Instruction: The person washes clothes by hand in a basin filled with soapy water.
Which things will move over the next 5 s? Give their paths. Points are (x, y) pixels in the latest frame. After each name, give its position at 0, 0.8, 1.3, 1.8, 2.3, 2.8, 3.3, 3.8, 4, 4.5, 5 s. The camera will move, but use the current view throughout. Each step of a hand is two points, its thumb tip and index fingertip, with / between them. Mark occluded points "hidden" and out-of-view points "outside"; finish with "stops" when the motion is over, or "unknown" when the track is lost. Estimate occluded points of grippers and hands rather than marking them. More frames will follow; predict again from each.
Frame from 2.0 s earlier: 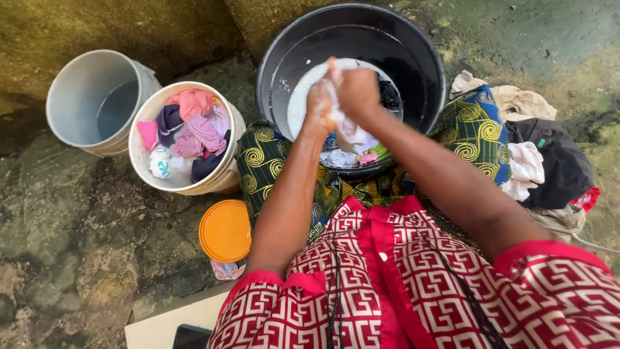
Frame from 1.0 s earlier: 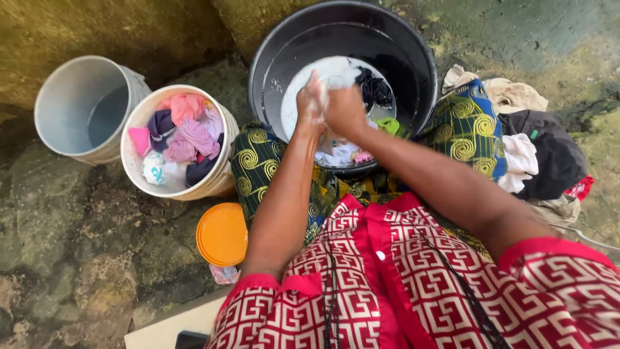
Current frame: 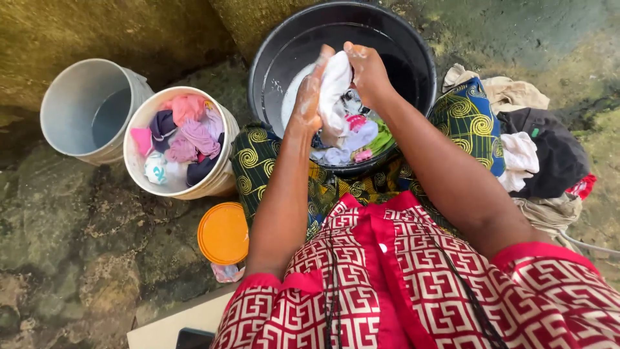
white sock: (334, 89) (325, 78) (314, 83) (329, 96) (323, 99) (337, 117) (333, 99) (334, 101) (340, 90) (339, 86) (332, 80)
left hand: (318, 51)/(343, 54) (301, 51)/(317, 75) (310, 62)/(320, 81) (324, 74)/(333, 79) (317, 75)/(325, 86) (328, 78)/(337, 83) (329, 77)/(334, 79) (327, 77)/(334, 78) (331, 69)/(341, 77) (324, 55)/(341, 72) (317, 61)/(329, 67)
right hand: (344, 40)/(342, 61) (312, 68)/(321, 82) (308, 84)/(325, 99) (320, 67)/(332, 89) (313, 86)/(329, 103) (319, 77)/(333, 94) (322, 79)/(334, 92) (321, 80)/(334, 99) (331, 62)/(343, 86) (340, 51)/(347, 68) (342, 53)/(341, 69)

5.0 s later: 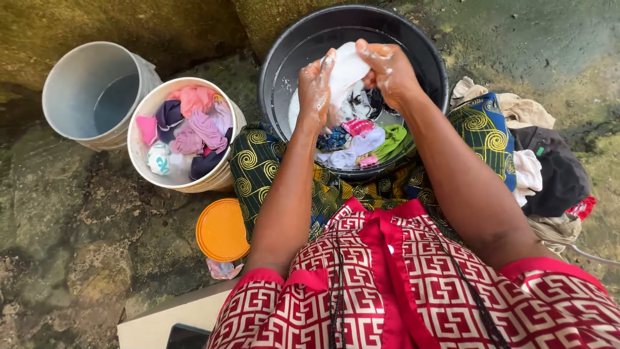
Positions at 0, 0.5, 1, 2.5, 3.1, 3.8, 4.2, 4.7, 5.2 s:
white sock: (345, 74) (341, 103) (351, 87) (328, 87) (336, 109) (326, 114) (321, 110) (320, 108) (328, 134)
left hand: (331, 53)/(342, 60) (334, 72)/(345, 77) (334, 68)/(349, 71) (320, 69)/(324, 83) (322, 112)/(318, 106) (317, 100)/(301, 97) (315, 82)/(305, 84) (321, 115)/(310, 106) (321, 136)/(317, 136)
right hand: (358, 46)/(355, 62) (341, 65)/(351, 81) (349, 58)/(359, 78) (325, 58)/(324, 82) (342, 98)/(340, 96) (332, 86)/(324, 90) (319, 75)/(322, 90) (323, 116)/(325, 109) (333, 127)/(335, 123)

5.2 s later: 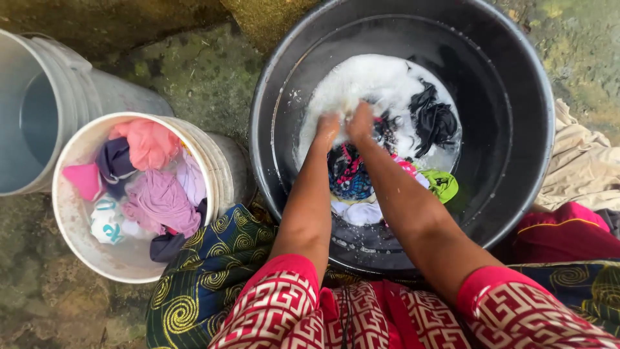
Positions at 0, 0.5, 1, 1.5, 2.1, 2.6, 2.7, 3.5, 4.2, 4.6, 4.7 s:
white sock: (345, 118) (331, 104) (344, 135) (336, 126) (354, 130) (351, 112) (368, 113) (388, 150) (381, 184) (422, 173) (424, 162)
left hand: (336, 117)/(332, 114) (329, 79)/(341, 94) (335, 130)/(329, 121) (324, 124)/(311, 120) (338, 123)/(327, 128) (326, 93)/(347, 105) (336, 86)/(358, 93) (368, 81)/(364, 82) (390, 81)/(403, 99) (413, 92)/(417, 119) (405, 91)/(420, 114)
right hand: (352, 113)/(356, 109) (332, 74)/(335, 97) (353, 114)/(348, 106) (359, 113)/(359, 107) (360, 116)/(360, 110) (347, 100)/(343, 87) (380, 92)/(367, 82) (406, 98)/(395, 117) (392, 89)/(386, 119) (493, 40)/(458, 78) (505, 25)/(477, 58)

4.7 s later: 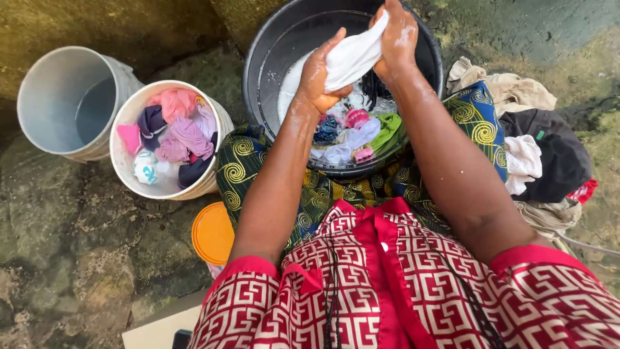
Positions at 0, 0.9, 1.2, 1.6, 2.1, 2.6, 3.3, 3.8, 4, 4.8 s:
white sock: (354, 56) (317, 59) (348, 53) (316, 104) hidden hidden (185, 128) stops
pinkish-white sock: (333, 155) (333, 155) (333, 155) (333, 155) (333, 155) (333, 155) (333, 155) (323, 157) (322, 155) (328, 73)
left hand: (339, 33)/(353, 49) (311, 32)/(323, 27) (326, 38)/(343, 37) (345, 77)/(338, 62) (319, 63)/(317, 90) (315, 72)/(316, 90) unknown
right hand: outside/(384, 19) (324, 36)/(331, 51) (335, 32)/(343, 30) (309, 96)/(300, 57) (325, 91)/(329, 89) (316, 89)/(319, 85) (258, 80)/(251, 77) (333, 155)/(330, 156) (333, 162)/(336, 159) (323, 57)/(324, 66)

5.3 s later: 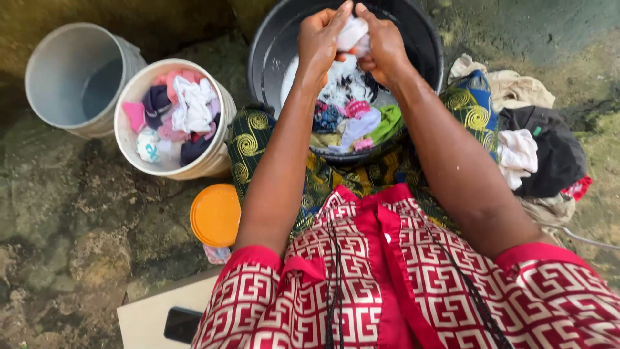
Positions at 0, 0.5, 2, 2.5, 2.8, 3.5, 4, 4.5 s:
pinkish-white sock: (353, 35) (340, 57) (369, 34) (356, 39) (352, 46) (351, 52) (351, 61) (351, 70)
left hand: (344, 3)/(350, 23) (337, 36)/(343, 48) (356, 33)/(361, 45) (345, 18)/(347, 37) (336, 10)/(342, 33) (339, 24)/(338, 51) (338, 33)/(341, 49) (348, 44)/(354, 53)
right hand: (365, 3)/(357, 30) (329, 30)/(336, 39) outside/(384, 12) (362, 12)/(361, 22) (355, 22)/(355, 35) (349, 17)/(357, 36) (330, 37)/(338, 53) (339, 26)/(347, 51)

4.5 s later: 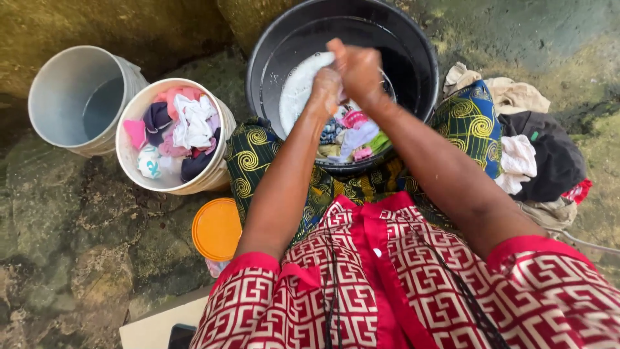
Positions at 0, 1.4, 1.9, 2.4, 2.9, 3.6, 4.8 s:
pinkish-white sock: (341, 87) (353, 65) (353, 53) (334, 83) (319, 102) (331, 79) (328, 76)
left hand: (338, 62)/(344, 70) (338, 43)/(342, 61) (327, 35)/(335, 63) (331, 58)/(337, 64) (326, 60)/(336, 64) (317, 43)/(324, 60) (324, 51)/(325, 51)
right hand: (327, 47)/(336, 70) (370, 7)/(376, 41) (359, 23)/(359, 27) (325, 44)/(331, 55) (314, 61)/(318, 68) (334, 54)/(339, 56) (341, 49)/(342, 46)

